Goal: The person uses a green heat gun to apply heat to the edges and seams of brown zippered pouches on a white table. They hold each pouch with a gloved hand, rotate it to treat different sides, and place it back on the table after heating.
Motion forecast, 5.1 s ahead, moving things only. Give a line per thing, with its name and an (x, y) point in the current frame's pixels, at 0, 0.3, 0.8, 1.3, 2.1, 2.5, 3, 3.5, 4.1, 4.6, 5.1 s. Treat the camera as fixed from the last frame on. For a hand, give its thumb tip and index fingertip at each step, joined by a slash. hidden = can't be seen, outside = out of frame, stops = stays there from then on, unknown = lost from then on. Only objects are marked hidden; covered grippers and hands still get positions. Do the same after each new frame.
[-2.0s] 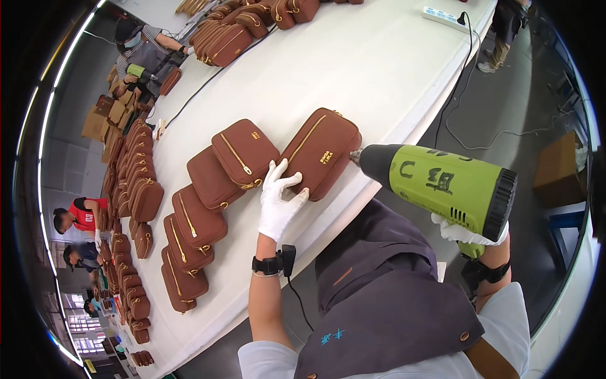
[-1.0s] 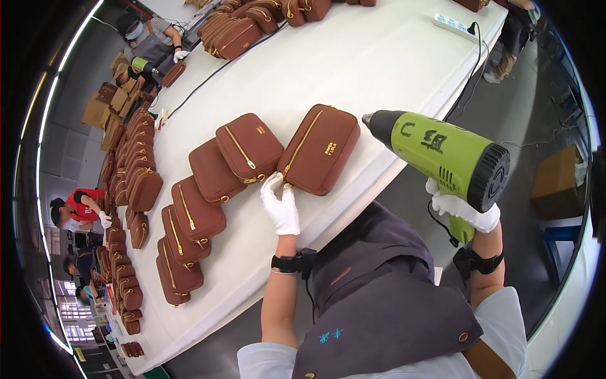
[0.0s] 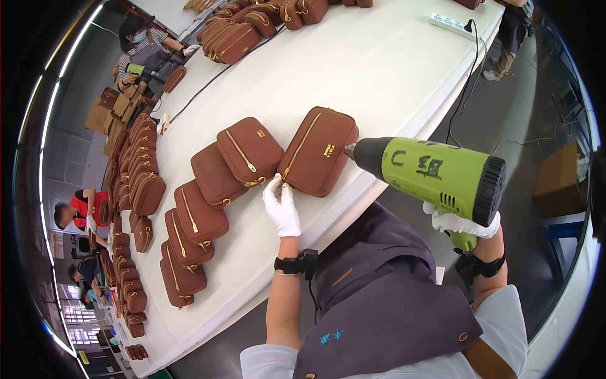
green heat gun: (433, 175) (436, 163) (436, 168) (451, 174) (454, 175) (443, 145) (439, 150) (413, 203) (458, 157) (459, 162) (452, 192)
brown zippered pouch: (319, 152) (319, 151) (321, 150) (326, 148) (307, 134) (308, 146) (308, 147) (308, 120) (294, 148) (301, 154) (331, 152)
left hand: (285, 186)/(277, 177) (293, 179)/(275, 173) (318, 173)/(272, 162) (320, 170)/(272, 161) (289, 158)/(305, 158) (281, 166)/(302, 171) (280, 164)/(295, 166) (294, 137)/(310, 133) (286, 186)/(289, 163) (287, 183)/(267, 163) (323, 187)/(309, 161)
right hand: (442, 226)/(435, 185) (440, 212)/(434, 177) (441, 217)/(435, 181) (451, 223)/(448, 190) (455, 228)/(450, 192) (445, 204)/(437, 173) (441, 210)/(433, 180) (430, 250)/(419, 213) (456, 222)/(455, 190) (461, 222)/(458, 183) (459, 240)/(457, 192)

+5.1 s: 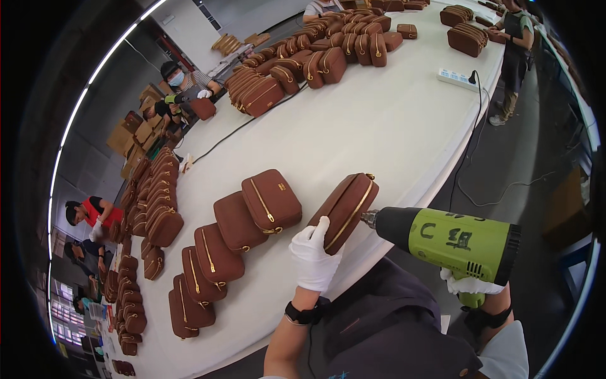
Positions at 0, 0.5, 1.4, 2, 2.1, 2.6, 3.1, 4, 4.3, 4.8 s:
green heat gun: (453, 243) (457, 228) (464, 213) (428, 193) (423, 192) (405, 160) (434, 178) (440, 167) (463, 181) (444, 192)
brown zippered pouch: (345, 210) (341, 202) (361, 183) (355, 176) (355, 176) (350, 182) (355, 178) (363, 177) (346, 179) (287, 191)
left hand: (336, 242)/(324, 218) (349, 237)/(328, 206) (343, 206)/(322, 208) (353, 204)/(330, 164) (355, 205)/(330, 167) (348, 201)/(322, 183) (339, 192)/(319, 183) (366, 185)/(352, 172) (345, 179)/(317, 166) (294, 181)/(279, 155)
right hand: (459, 285)/(457, 242) (464, 264)/(455, 237) (464, 259)/(461, 226) (435, 244)/(425, 207) (432, 243)/(422, 207) (413, 206)/(405, 181) (445, 226)/(435, 200) (443, 209)/(438, 192) (465, 226)/(459, 200) (449, 237)/(442, 210)

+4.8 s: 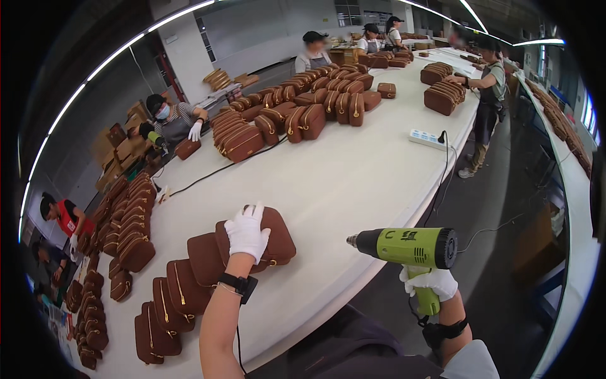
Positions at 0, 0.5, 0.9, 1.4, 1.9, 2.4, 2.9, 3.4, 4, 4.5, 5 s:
green heat gun: (405, 246) (425, 259) (426, 255) (396, 215) (408, 190) (417, 192) (413, 204) (419, 248) (383, 266) (376, 266) (396, 281)
brown zippered pouch: (262, 238) (244, 233) (227, 239) (231, 242) stops
brown zippered pouch: (312, 121) (312, 121) (312, 121) (312, 121) (314, 120) (317, 126) (307, 181) (301, 243) (301, 237) (299, 243) (296, 236)
brown zippered pouch: (295, 124) (295, 124) (295, 124) (295, 124) (300, 114) (298, 121) (286, 169) (274, 218) stops
left hand: (269, 229)/(258, 204) (280, 253)/(268, 245) (260, 258)/(250, 249) (282, 189)/(269, 176) (316, 125)/(300, 117) (313, 132)/(300, 126) (297, 197)/(285, 181) (294, 258)/(274, 235) (302, 263)/(276, 243) (301, 266)/(277, 249) (301, 260)/(268, 241)
right hand: (409, 285)/(403, 262) (424, 295)/(421, 276) (429, 295)/(421, 274) (395, 250)/(388, 232) (401, 215)/(400, 204) (408, 219)/(410, 204) (403, 239)/(401, 220) (416, 294)/(408, 266) (389, 308)/(380, 287) (379, 309)/(370, 282) (412, 298)/(395, 287)

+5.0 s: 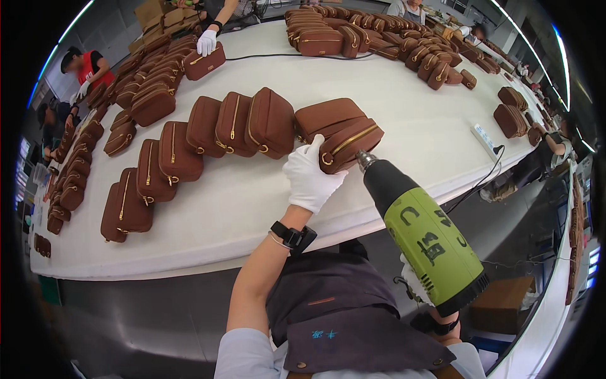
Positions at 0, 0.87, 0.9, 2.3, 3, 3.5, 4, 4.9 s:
green heat gun: (426, 239) (430, 228) (431, 229) (433, 234) (418, 238) (424, 217) (438, 218) (433, 211)
brown zippered pouch: (350, 145) (368, 135) (368, 136) (363, 138) (347, 161) (336, 161) (348, 153) (362, 152)
left hand: (341, 172)/(319, 136) (357, 162)/(349, 126) (357, 162)/(347, 126) (350, 163)/(333, 132) (317, 189)/(308, 154) (299, 180)/(294, 149) (297, 163)/(295, 114) (346, 140)/(361, 125)
right hand: (434, 263)/(420, 244) (443, 247)/(424, 231) (442, 247)/(424, 232) (449, 256)/(432, 236) (406, 278)/(415, 243) (415, 262)/(419, 232) (424, 256)/(425, 233) (419, 248)/(420, 236)

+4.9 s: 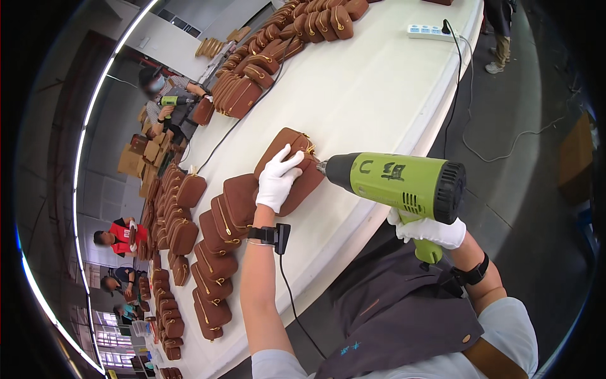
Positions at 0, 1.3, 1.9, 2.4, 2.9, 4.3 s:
green heat gun: (394, 183) (383, 185) (399, 182) (399, 183) (382, 193) (401, 198)
left hand: (299, 171)/(298, 151) (312, 185)/(303, 153) (317, 161)/(303, 157) (317, 167)/(306, 159) (317, 187)/(306, 158) (324, 175)/(309, 166)
right hand: (402, 230)/(396, 217) (391, 231)/(382, 213) (403, 231)/(396, 205) (402, 232)/(393, 206) (392, 242)/(384, 215) (408, 245)/(398, 220)

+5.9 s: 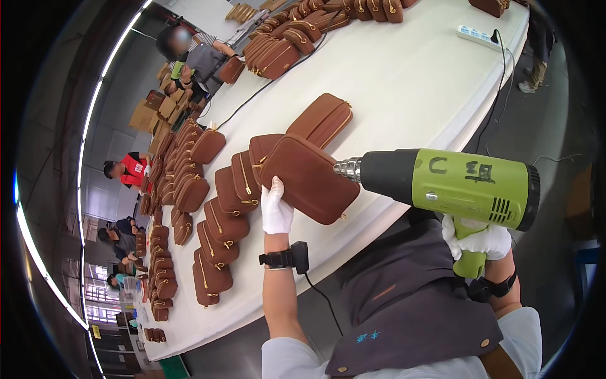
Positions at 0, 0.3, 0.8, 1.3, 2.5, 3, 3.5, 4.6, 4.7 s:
green heat gun: (450, 184) (425, 187) (412, 237) (428, 218) (398, 226) (417, 199) (428, 202) (410, 205) (407, 200)
brown zippered pouch: (309, 179) (315, 185) (317, 188) (313, 193) (275, 230) (296, 225) (302, 217) (306, 213) (307, 212)
left hand: (283, 181)/(275, 167) (287, 182)/(279, 171) (272, 185)/(279, 176) (270, 188)/(280, 177) (279, 240)/(251, 225) (281, 242)/(262, 233) (261, 236)/(269, 225) (288, 238)/(263, 223) (287, 237)/(264, 222)
right hand: (457, 246)/(446, 212) (429, 244)/(419, 213) (428, 269)/(415, 251) (437, 261)/(431, 245) (420, 233)/(400, 245) (428, 248)/(417, 218) (438, 247)/(426, 217) (420, 248)/(407, 216) (414, 248)/(400, 219)

